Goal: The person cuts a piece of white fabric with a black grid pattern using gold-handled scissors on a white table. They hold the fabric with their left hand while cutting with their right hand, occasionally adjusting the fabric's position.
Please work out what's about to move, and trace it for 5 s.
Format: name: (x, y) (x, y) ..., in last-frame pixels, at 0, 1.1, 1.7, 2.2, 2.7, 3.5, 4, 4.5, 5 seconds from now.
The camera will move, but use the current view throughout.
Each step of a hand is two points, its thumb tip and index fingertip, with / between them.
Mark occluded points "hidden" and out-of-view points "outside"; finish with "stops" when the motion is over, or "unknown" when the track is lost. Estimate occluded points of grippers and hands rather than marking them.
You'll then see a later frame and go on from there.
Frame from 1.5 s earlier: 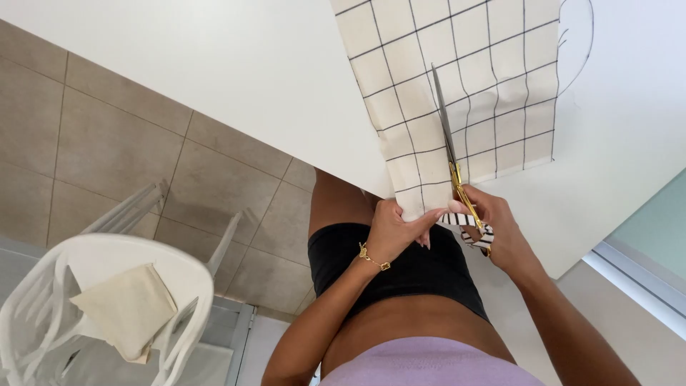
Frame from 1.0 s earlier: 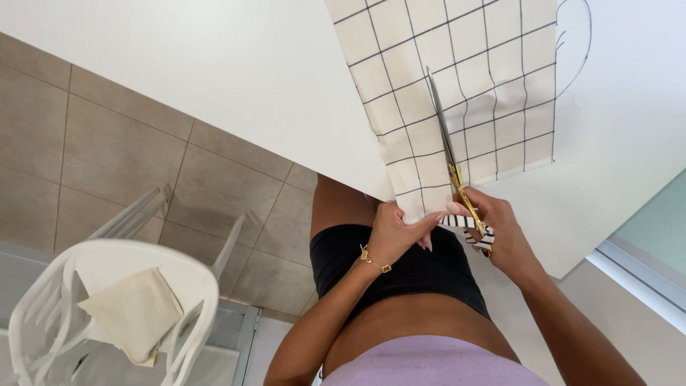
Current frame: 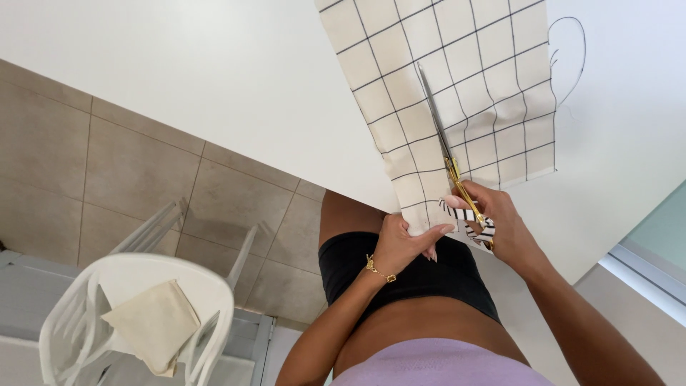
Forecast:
gold-handled scissors: (449, 163) (443, 144) (440, 141) (435, 121) (437, 118) (437, 112) (442, 103) (435, 94) (437, 95)
long white grid-patterned fabric: (450, 91) (440, 68) (436, 64) (430, 49) (430, 48) outside outside outside outside
left hand: (446, 231)/(431, 249) (452, 231)/(434, 252) (451, 231)/(434, 250) (452, 234)/(434, 252) (453, 229)/(435, 250) (411, 192)/(428, 178) (409, 195)/(428, 179) (405, 188)/(424, 177) (404, 184)/(421, 176)
right hand: (452, 208)/(450, 208) (448, 195)/(444, 190) (446, 195)/(443, 189) (444, 172)/(437, 166) (436, 176)/(438, 170) (433, 166)/(436, 166) (438, 147)/(442, 158) (427, 131)/(434, 144) (436, 143)/(442, 149)

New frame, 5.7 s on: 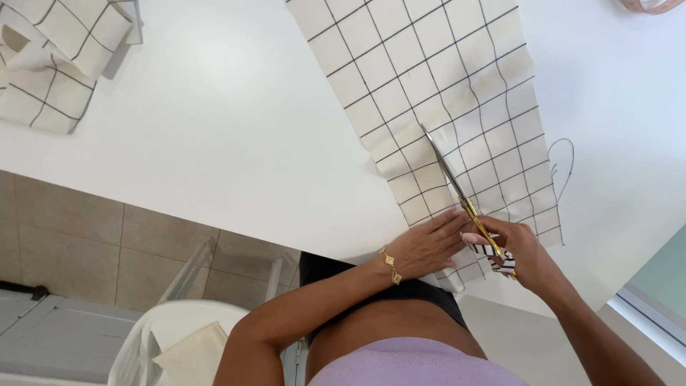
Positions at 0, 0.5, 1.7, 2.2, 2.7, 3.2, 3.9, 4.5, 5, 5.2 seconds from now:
gold-handled scissors: (466, 203) (456, 191) (445, 169) (444, 169) (440, 150) (440, 150) (436, 142) (433, 134) (427, 126) (425, 121)
long white grid-patterned fabric: (434, 113) (432, 110) (432, 112) (432, 111) (432, 110) (432, 110) (429, 96) stops
left hand: (463, 266)/(475, 232) (458, 272)/(480, 240) (449, 272)/(475, 240) (451, 275)/(480, 238) (456, 274)/(482, 237) (461, 277)/(483, 237) (447, 230)/(466, 212) (448, 236)/(471, 213) (449, 235)/(473, 217) (450, 236)/(475, 218)
right hand: (466, 247)/(468, 245) (457, 226)/(459, 230) (445, 200)/(448, 208) (444, 199)/(448, 205) (436, 180)/(442, 189) (440, 182)/(445, 188) (433, 177)/(437, 181) (431, 168)/(435, 173) (428, 160)/(432, 168) (425, 154)/(427, 162)

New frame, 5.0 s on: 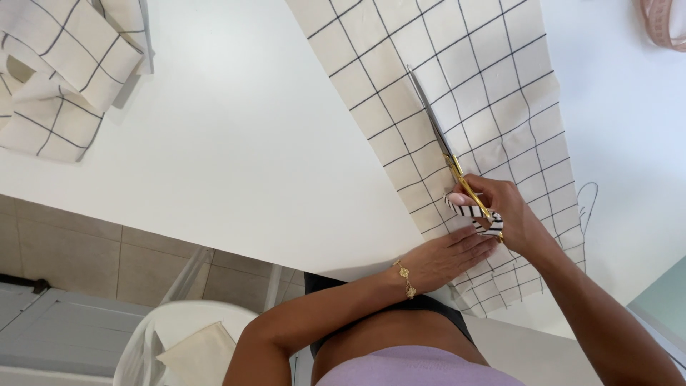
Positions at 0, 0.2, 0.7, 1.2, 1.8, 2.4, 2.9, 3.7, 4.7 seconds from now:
gold-handled scissors: (452, 162) (451, 157) (450, 157) (446, 147) (447, 146) (442, 138) (440, 138) (439, 129) (436, 122)
long white grid-patterned fabric: (452, 120) (453, 121) (454, 121) (453, 119) (455, 119) (458, 115) (457, 114) (452, 106) (450, 100)
left hand: (465, 265)/(492, 249) (466, 266)/(493, 251) (469, 267)/(496, 254) (471, 270)/(500, 257) (472, 279)/(500, 263) (480, 289)/(508, 267) (488, 306)/(513, 270) (467, 247)/(494, 228) (468, 249)/(498, 237)
right hand: (452, 198)/(454, 203) (450, 192)/(450, 197) (450, 197)/(452, 196) (445, 192)/(443, 187) (452, 196)/(447, 183) (458, 179)/(458, 188) (458, 187)/(461, 188) (442, 169)/(441, 168) (434, 171)/(434, 166)

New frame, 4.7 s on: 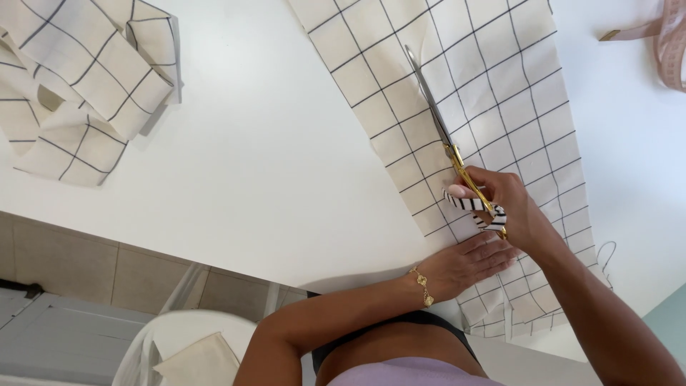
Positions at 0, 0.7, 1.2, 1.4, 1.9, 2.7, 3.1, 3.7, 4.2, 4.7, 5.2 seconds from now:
gold-handled scissors: (453, 153) (451, 154) (448, 150) (450, 150) (450, 150) (453, 142) (452, 141) (449, 136) (453, 127) (451, 123) (450, 121)
long white grid-patterned fabric: (463, 127) (464, 126) (465, 127) (465, 127) (467, 127) (468, 125) (469, 123) (463, 113) (461, 109) stops
left hand: (479, 274)/(508, 263) (479, 280)/(509, 269) (482, 286)/(514, 275) (483, 286)/(515, 275) (487, 290)/(520, 279) (488, 295)/(520, 287) (491, 306)/(519, 291) (474, 263)/(506, 254) (476, 265)/(510, 260) (476, 273)/(508, 266) (473, 280)/(507, 272)
right hand: (451, 201)/(449, 195) (450, 202)/(448, 195) (453, 200)/(447, 195) (451, 199)/(447, 195) (454, 191)/(468, 205) (466, 192)/(464, 192) (449, 183)/(467, 196) (456, 192)/(450, 176) (455, 171)/(465, 179) (464, 168)/(458, 174) (455, 164)/(471, 171)

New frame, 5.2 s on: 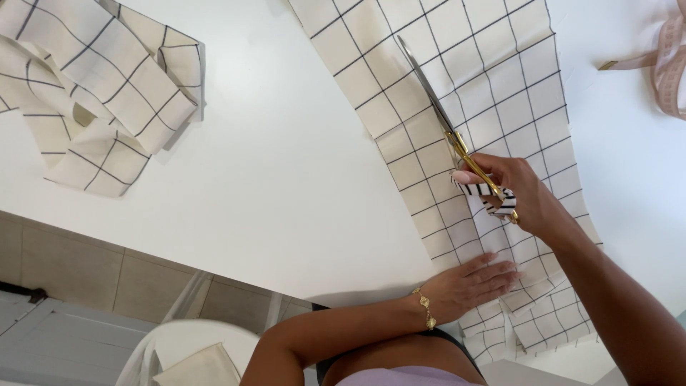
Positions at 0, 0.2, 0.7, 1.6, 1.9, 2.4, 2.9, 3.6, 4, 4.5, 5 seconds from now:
gold-handled scissors: (456, 140) (456, 141) (494, 186) (554, 260) (613, 240) (611, 288) (632, 304) (540, 301) (509, 259) (503, 247) (505, 247)
long white grid-patterned fabric: (467, 123) (469, 123) (462, 117) (474, 124) (476, 159) (490, 180) (485, 185) (505, 206) (500, 196) stops
left hand: (477, 295)/(511, 288) (477, 296)/(512, 289) (476, 285)/(510, 283) (432, 259)/(441, 259) (484, 298)/(476, 300) (397, 73)/(399, 31) (347, 54)/(346, 6) (473, 252)/(467, 256) (473, 258)/(467, 258) stops
right hand: (460, 182)/(476, 189) (460, 185)/(472, 190) (516, 220)/(495, 224) (525, 278)/(564, 252) (626, 240)/(608, 237) (572, 295)/(608, 289) (595, 312)/(628, 305) (546, 330)/(544, 334) (515, 300)/(513, 289) (508, 285)/(503, 272) (509, 285)/(507, 272)

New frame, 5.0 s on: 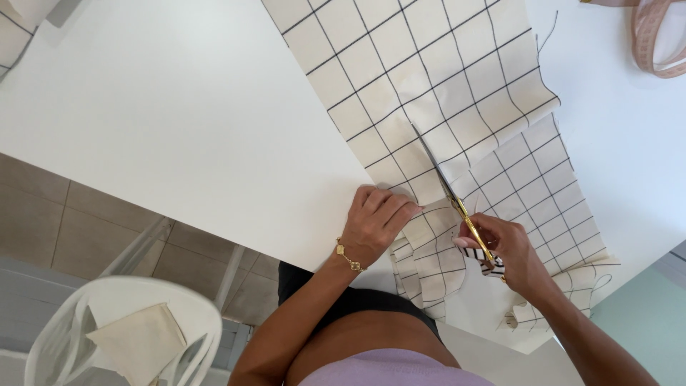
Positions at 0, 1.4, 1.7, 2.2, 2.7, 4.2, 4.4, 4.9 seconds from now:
gold-handled scissors: (458, 205) (452, 193) (448, 182) (444, 174) (442, 175) (428, 141) (427, 141) (425, 132)
long white grid-patterned fabric: (456, 139) (451, 134) (451, 133) (450, 129) (449, 128) (442, 112) stops
right hand: (457, 244)/(457, 232) (455, 239)/(453, 227) (444, 226)/(444, 216) (438, 217)/(442, 213) (437, 224)/(437, 211) (425, 191)/(428, 180) (425, 192)/(426, 181) (425, 183)/(423, 172)

